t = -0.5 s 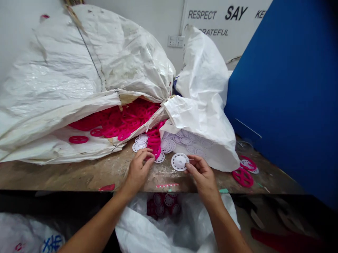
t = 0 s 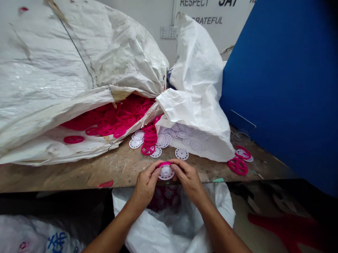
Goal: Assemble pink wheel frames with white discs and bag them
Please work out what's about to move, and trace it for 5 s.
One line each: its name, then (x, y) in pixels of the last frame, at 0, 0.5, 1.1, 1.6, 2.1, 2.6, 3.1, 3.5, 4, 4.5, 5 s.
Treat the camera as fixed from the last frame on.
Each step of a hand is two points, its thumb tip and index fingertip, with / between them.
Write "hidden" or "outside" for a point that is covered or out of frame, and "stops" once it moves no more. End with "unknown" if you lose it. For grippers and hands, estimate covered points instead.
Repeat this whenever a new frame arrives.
pink wheel frame: (165, 167) (168, 178) hidden hidden hidden hidden hidden hidden hidden hidden hidden
white perforated disc: (166, 172) (168, 180) hidden hidden hidden hidden hidden hidden hidden hidden hidden
pink wheel frame: (148, 148) (148, 148) (148, 148) (166, 164) (169, 168) (170, 170) (168, 178) (163, 186) hidden hidden hidden
white perforated disc: (182, 153) (182, 153) (182, 154) (171, 160) (175, 165) (171, 173) (168, 185) (163, 190) hidden hidden hidden
pink wheel frame: hidden hidden hidden (148, 146) (148, 146) (148, 146) (148, 146) (148, 146) (147, 145) (158, 161) (167, 175)
white perforated disc: (156, 151) (156, 151) (156, 151) (156, 151) (156, 151) (156, 151) (156, 151) (156, 151) (156, 153) (170, 157) (175, 164)
left hand: (161, 168)/(165, 162) (169, 184)/(169, 174) (148, 154)/(149, 155) (161, 172)/(163, 160) (167, 170)/(169, 166) (164, 172)/(168, 165) (166, 175)/(170, 171) (163, 181)/(167, 177) (145, 150)/(147, 150) (155, 164)/(156, 166) (166, 177)/(166, 168)
right hand: (173, 166)/(168, 163) (174, 184)/(171, 175) (181, 155)/(184, 149) (175, 158)/(178, 161) (180, 162)/(182, 164) (178, 167)/(173, 163) (172, 175)/(168, 174) (167, 167)/(164, 169) (158, 155)/(160, 148) (176, 157)/(178, 153) (179, 163)/(181, 163)

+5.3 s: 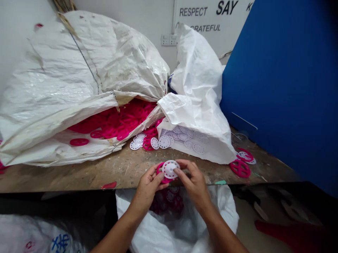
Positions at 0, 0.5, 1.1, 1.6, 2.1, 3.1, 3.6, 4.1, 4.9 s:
pink wheel frame: (165, 173) (166, 176) (170, 198) (170, 198) (170, 198) hidden hidden hidden hidden
white perforated disc: (171, 169) (167, 180) (167, 197) (167, 197) (167, 197) hidden hidden hidden hidden
pink wheel frame: (148, 144) (148, 144) (148, 144) (147, 145) (148, 156) (169, 188) hidden hidden hidden
white perforated disc: (155, 143) (155, 143) (155, 143) (157, 146) (168, 145) (169, 189) hidden hidden hidden
pink wheel frame: hidden hidden hidden hidden (148, 142) (148, 142) (148, 142) (164, 164) (171, 188)
white perforated disc: hidden hidden hidden hidden hidden (176, 148) (176, 149) (165, 169) (171, 190)
left hand: (165, 171)/(165, 164) (164, 175)/(167, 168) (163, 188)/(167, 179) (147, 150)/(149, 152) (146, 158)/(145, 158) (168, 191)/(170, 179) (151, 147)/(152, 147) (162, 164)/(165, 160) (164, 183)/(165, 172)
right hand: (176, 170)/(174, 163) (174, 170)/(169, 167) (164, 153)/(160, 150) (161, 148)/(161, 143) (170, 146)/(168, 143) (174, 178)/(171, 171) (179, 149)/(178, 143) (171, 162)/(167, 159) (174, 161)/(172, 156)

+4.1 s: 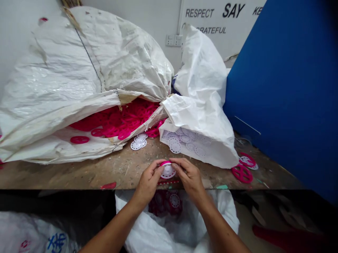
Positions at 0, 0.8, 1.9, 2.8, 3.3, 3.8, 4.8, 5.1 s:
pink wheel frame: (167, 167) (173, 192) hidden hidden hidden hidden hidden hidden
white perforated disc: (167, 171) (174, 194) hidden hidden hidden hidden hidden hidden
pink wheel frame: hidden hidden (149, 160) (168, 177) (165, 185) (157, 193) (157, 193) hidden
white perforated disc: hidden hidden (171, 156) (169, 182) (165, 187) (157, 193) (157, 193) hidden
pink wheel frame: hidden hidden hidden hidden hidden hidden (135, 149) (159, 165)
pink wheel frame: hidden hidden hidden hidden hidden hidden (124, 142) (145, 168)
left hand: (164, 166)/(167, 162) (165, 186)/(167, 175) (146, 169)/(150, 170) (166, 177)/(169, 169) (163, 189)/(164, 176) (114, 126)/(112, 124) (138, 149)/(140, 144) (152, 164)/(151, 156)
right hand: (173, 165)/(169, 161) (177, 163)/(174, 159) (178, 153)/(175, 158) (174, 170)/(169, 168) (171, 171)/(168, 164) (172, 150)/(172, 144) (170, 187)/(165, 183) (169, 185)/(163, 183)

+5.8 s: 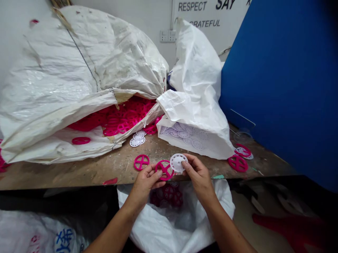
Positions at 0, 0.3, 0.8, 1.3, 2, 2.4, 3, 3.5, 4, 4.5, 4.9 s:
pink wheel frame: (164, 170) (165, 172) (167, 172) (171, 194) hidden hidden hidden hidden hidden hidden hidden
white perforated disc: (178, 163) (167, 172) (167, 173) (170, 195) hidden hidden hidden hidden hidden hidden hidden
pink wheel frame: (142, 162) (142, 162) (142, 162) (142, 162) (141, 165) (156, 170) (165, 173) hidden hidden hidden hidden
white perforated disc: hidden hidden hidden hidden (171, 162) (161, 174) (166, 176) hidden hidden hidden hidden
pink wheel frame: hidden hidden hidden hidden hidden hidden hidden (109, 132) (123, 132) (161, 167) (164, 166)
white perforated disc: hidden hidden hidden hidden hidden hidden hidden (186, 141) (187, 138) (163, 170) (164, 168)
left hand: (163, 170)/(162, 165) (163, 169)/(165, 164) (167, 178)/(166, 168) (154, 177)/(154, 168) (152, 168)/(149, 161) (157, 169)/(160, 164) (165, 178)/(164, 171) (115, 135)/(120, 131) (124, 138)/(126, 138) (159, 165)/(162, 161) (165, 172)/(162, 160)
right hand: (182, 162)/(180, 157) (174, 169)/(169, 161) (174, 171)/(171, 164) (188, 162)/(184, 158) (179, 161)/(178, 154) (169, 170)/(162, 165) (171, 178)/(169, 168) (186, 143)/(187, 139) (188, 141)/(188, 140) (170, 164)/(165, 160) (171, 164)/(168, 160)

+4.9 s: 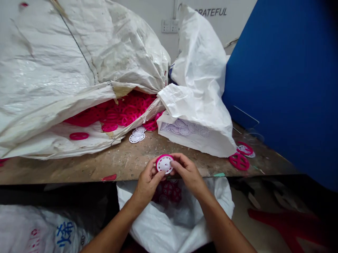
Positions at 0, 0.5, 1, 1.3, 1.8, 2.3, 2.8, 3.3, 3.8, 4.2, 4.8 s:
pink wheel frame: (165, 163) (162, 185) hidden hidden hidden hidden hidden hidden hidden hidden hidden
white perforated disc: (165, 165) (162, 187) hidden hidden hidden hidden hidden hidden hidden hidden hidden
pink wheel frame: (79, 136) (79, 136) (68, 133) (103, 133) (129, 151) (130, 150) (153, 164) (160, 172) (165, 172) (167, 186) hidden
white perforated disc: hidden hidden hidden hidden hidden hidden (184, 151) (162, 173) (165, 174) (168, 187) hidden
left hand: (166, 170)/(162, 157) (153, 179)/(155, 165) (95, 130)/(91, 124) (108, 133)/(107, 128) (129, 157)/(125, 140) (131, 156)/(132, 158) (148, 166)/(148, 162) (158, 170)/(160, 164) (165, 178)/(164, 167) (164, 192)/(166, 175) (113, 130)/(117, 128)
right hand: (172, 162)/(169, 157) (184, 137)/(183, 133) (173, 116)/(179, 107) (173, 140)/(172, 133) (170, 156)/(171, 142) (191, 157)/(188, 154) (187, 155)/(184, 151) (170, 171)/(165, 164) (172, 172)/(169, 165) (176, 169)/(173, 163) (178, 149)/(177, 145)

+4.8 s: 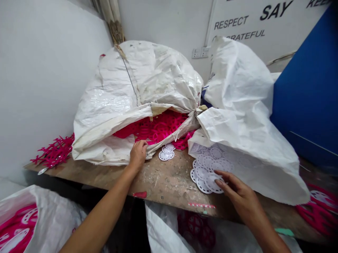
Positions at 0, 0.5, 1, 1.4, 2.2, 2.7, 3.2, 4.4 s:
pink wheel frame: (144, 143) (165, 155) (205, 198) (194, 197) (205, 204) (201, 237) hidden hidden
white perforated disc: (215, 182) (221, 189) (210, 199) (221, 197) (204, 206) hidden hidden hidden
pink wheel frame: hidden hidden hidden hidden hidden hidden (134, 141) (207, 209)
white perforated disc: (238, 193) (238, 193) (238, 193) (238, 193) (238, 193) (233, 190) (229, 189) (210, 214)
left hand: (147, 145)/(150, 143) (159, 154)/(161, 154) (199, 201)/(195, 201) (198, 201)/(192, 188) (207, 212)/(201, 194) (180, 200)/(182, 184) (139, 144)/(139, 143) (209, 216)/(204, 199)
right hand: (217, 180)/(214, 173) (228, 190)/(225, 180) (220, 198)/(214, 187) (231, 198)/(228, 188) (215, 205)/(208, 194) (232, 195)/(229, 185) (232, 187)/(232, 178) (215, 216)/(210, 199)

